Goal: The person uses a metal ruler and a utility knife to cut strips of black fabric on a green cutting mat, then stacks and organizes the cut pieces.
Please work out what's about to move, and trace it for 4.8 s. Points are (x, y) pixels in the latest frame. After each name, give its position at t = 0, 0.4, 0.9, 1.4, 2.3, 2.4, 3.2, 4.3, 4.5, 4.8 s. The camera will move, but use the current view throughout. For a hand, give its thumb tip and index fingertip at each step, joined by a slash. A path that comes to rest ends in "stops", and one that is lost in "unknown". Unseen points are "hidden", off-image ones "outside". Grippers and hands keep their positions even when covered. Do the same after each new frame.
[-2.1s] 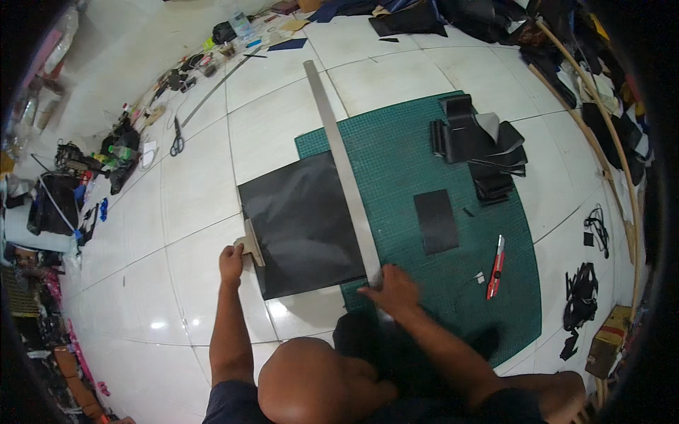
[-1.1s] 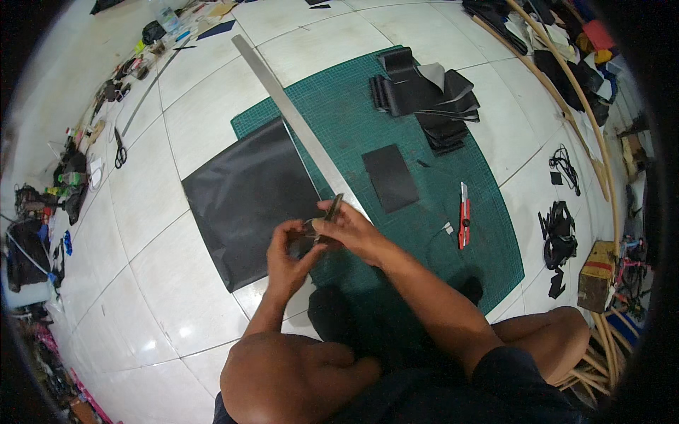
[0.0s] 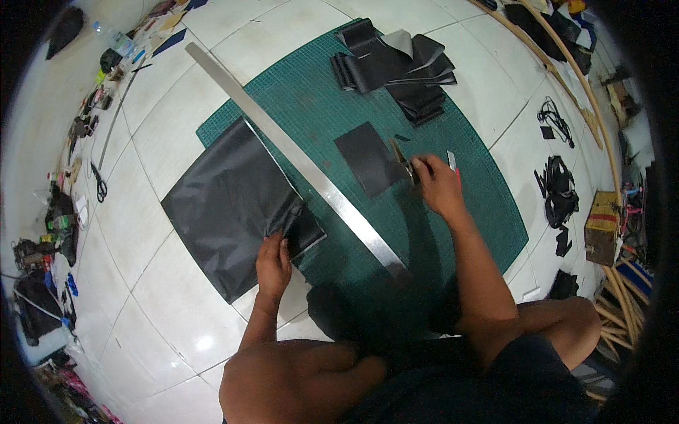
large metal bulldog clip: (405, 165) (356, 209) (344, 210) (309, 202) (288, 182) (277, 181) (298, 183) (296, 171) (314, 166) (352, 231)
left hand: (283, 244)/(281, 233) (284, 246)/(281, 232) (287, 250)/(286, 235) (293, 252)/(291, 236) (295, 227)/(265, 208) (295, 218)/(262, 198) (325, 252)/(294, 227) (301, 250)/(298, 234) (298, 250)/(296, 235) (292, 253)/(291, 238)
right hand: (414, 166)/(416, 162) (362, 187)/(361, 199) (351, 189)/(358, 205) (310, 178)/(320, 191) (272, 190)/(294, 174) (265, 197)/(289, 178) (299, 165)/(305, 176) (305, 162)/(314, 161) (331, 154)/(336, 166) (358, 207)/(367, 222)

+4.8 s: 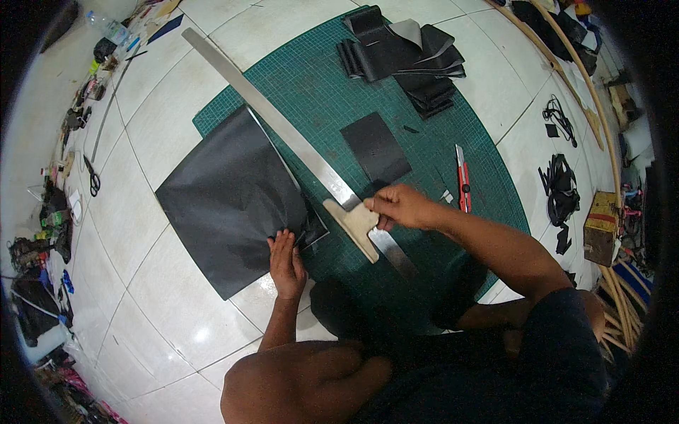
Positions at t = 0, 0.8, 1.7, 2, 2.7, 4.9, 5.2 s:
large metal bulldog clip: (355, 225) (299, 192) (292, 180) (243, 192) (156, 289) stops
large black fabric sheet: (233, 199) (232, 200) (232, 200) (217, 204) (198, 224) (233, 198) (243, 193)
left hand: (294, 248)/(293, 233) (301, 254)/(298, 238) (307, 225)/(272, 202) (258, 201)/(228, 185) (107, 340)/(103, 344) (294, 227)/(264, 208) (279, 198)/(244, 175)
right hand: (365, 201)/(373, 217) (301, 167)/(316, 179) (282, 171)/(297, 165) (239, 200)/(250, 182) (309, 221)/(294, 203) (354, 201)/(366, 178) (376, 160)/(404, 139)

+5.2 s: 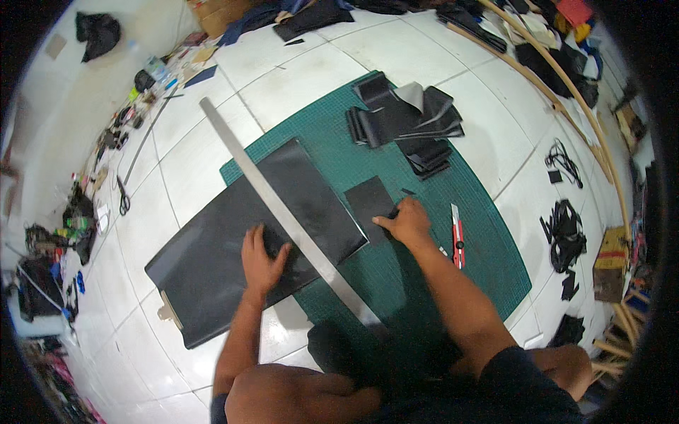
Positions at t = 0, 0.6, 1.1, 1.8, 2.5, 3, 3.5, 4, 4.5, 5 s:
long metal ruler: (284, 218) (278, 207) (285, 205) (270, 190) (271, 188) (277, 195) stops
small black rectangular template: (372, 207) (358, 276) (331, 297) (313, 198) (312, 195) (309, 194) stops
left hand: (288, 249)/(260, 226) (288, 228)/(265, 184) (286, 224)/(265, 178) (290, 228)/(265, 178) (288, 227)/(268, 176) (285, 228)/(271, 173) stops
right hand: (376, 220)/(403, 200) (377, 280)/(376, 279) (350, 302)/(352, 296) (326, 197)/(336, 186) (329, 201)/(339, 188) (331, 195)/(336, 186) (343, 280)/(355, 264) (344, 305)/(350, 283) (325, 206)/(345, 185) (316, 205)/(333, 184)

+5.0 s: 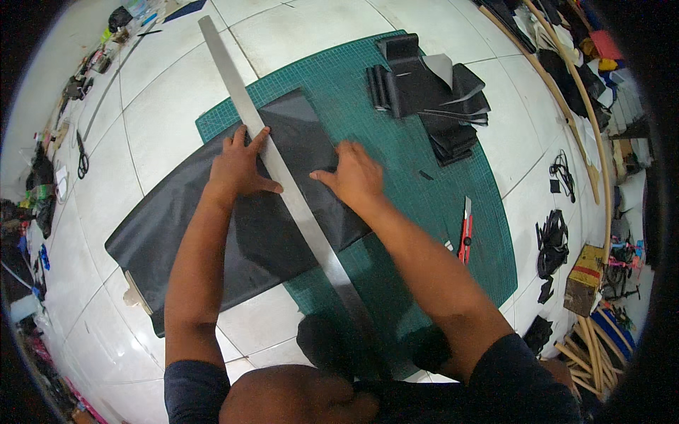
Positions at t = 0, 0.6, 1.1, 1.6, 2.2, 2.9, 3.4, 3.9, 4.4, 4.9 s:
small black rectangular template: (307, 160) (308, 155) (305, 155) (351, 155) (351, 155) (351, 155) (351, 155) (351, 155) (354, 148) (412, 199)
red utility knife: (466, 231) (466, 231) (466, 231) (469, 222) (331, 156) (260, 124) (306, 202) (367, 284) (350, 169) (429, 225)
black fabric strip: hidden hidden hidden hidden hidden hidden hidden (317, 172) (311, 167) (466, 42)
left hand: (272, 195)/(267, 128) (273, 193)/(267, 126) (273, 194)/(266, 127) (279, 193)/(256, 128) (285, 198)/(256, 129) (283, 199)/(256, 131) (281, 200)/(253, 129) (276, 199)/(251, 128) (280, 108)/(273, 98) outside
right hand: (318, 174)/(341, 151) (333, 156)/(343, 153) (330, 159)/(340, 150) (458, 225)/(477, 220) (335, 183)/(350, 169) (275, 149)/(286, 139) (319, 231)/(326, 214) (374, 304)/(382, 292) (345, 193)/(356, 167) (406, 246)/(425, 226)

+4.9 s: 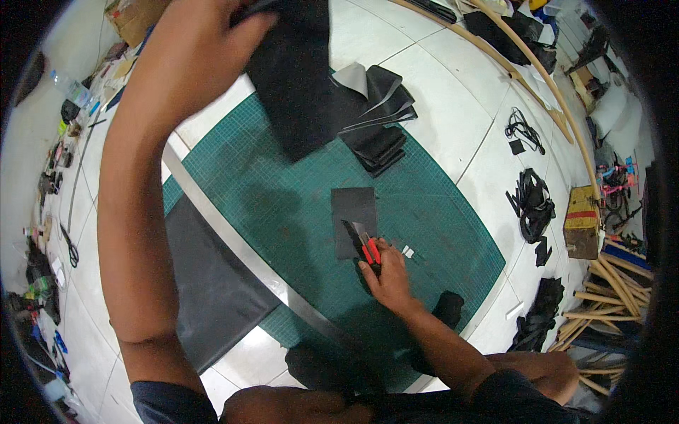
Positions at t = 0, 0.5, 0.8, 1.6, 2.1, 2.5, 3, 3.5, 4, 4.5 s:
long metal ruler: (233, 242) (233, 242) (233, 242) (205, 246) (197, 255) (203, 260) (203, 260) (203, 260) (203, 260) (203, 248)
large black fabric sheet: (207, 291) (207, 291) (207, 291) (178, 310) (181, 300) (185, 296) (183, 296) (191, 285) (200, 277) (207, 277)
red utility knife: (366, 244) (354, 259) (336, 289) (274, 315) (282, 319) (291, 242) (253, 254) (257, 248) (276, 226) (286, 314)
black fabric strip: (297, 74) (345, 95) (332, 116) stops
left hand: (266, 16)/outside (296, 103)/(290, 105) (266, 150)/(236, 140) (233, 293)/(206, 261) (234, 295)/(207, 268) (237, 294)/(205, 265) (171, 350)/(158, 354) (180, 369)/(176, 373) (190, 370)/(184, 375) (203, 266)/(183, 245)
right hand: (363, 264)/(378, 240) (353, 274)/(366, 261) (333, 305)/(342, 292) (289, 330)/(294, 311) (293, 331)/(298, 317) (294, 255)/(304, 241) (257, 273)/(268, 251) (263, 266)/(272, 245) (281, 248)/(293, 226) (291, 324)/(299, 310)

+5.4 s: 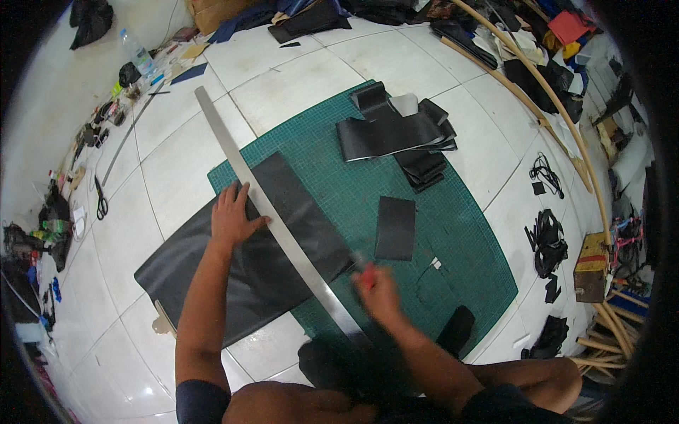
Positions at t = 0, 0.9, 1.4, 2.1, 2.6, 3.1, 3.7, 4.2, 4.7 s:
small black rectangular template: (396, 228) (347, 205) (301, 224) (296, 220) (293, 217) (292, 217) (291, 216) (351, 219) (351, 219)
red utility knife: (365, 275) (391, 201) (328, 205) (332, 201) (328, 198) (328, 198) (327, 198) (395, 202) (279, 195)
left hand: (268, 223)/(245, 182) (282, 225)/(252, 181) (276, 232)/(250, 183) (267, 241)/(251, 183) (264, 240)/(247, 184) (266, 241)/(247, 184) (265, 239)/(245, 185) (268, 239)/(245, 184) (272, 245)/(246, 190)
right hand: (353, 279)/(370, 274) (368, 205)/(377, 197) (319, 220)/(328, 212) (322, 220)/(337, 208) (319, 221)/(335, 207) (320, 219)/(335, 207) (318, 219)/(336, 207) (377, 219)/(392, 207) (280, 214)/(293, 204)

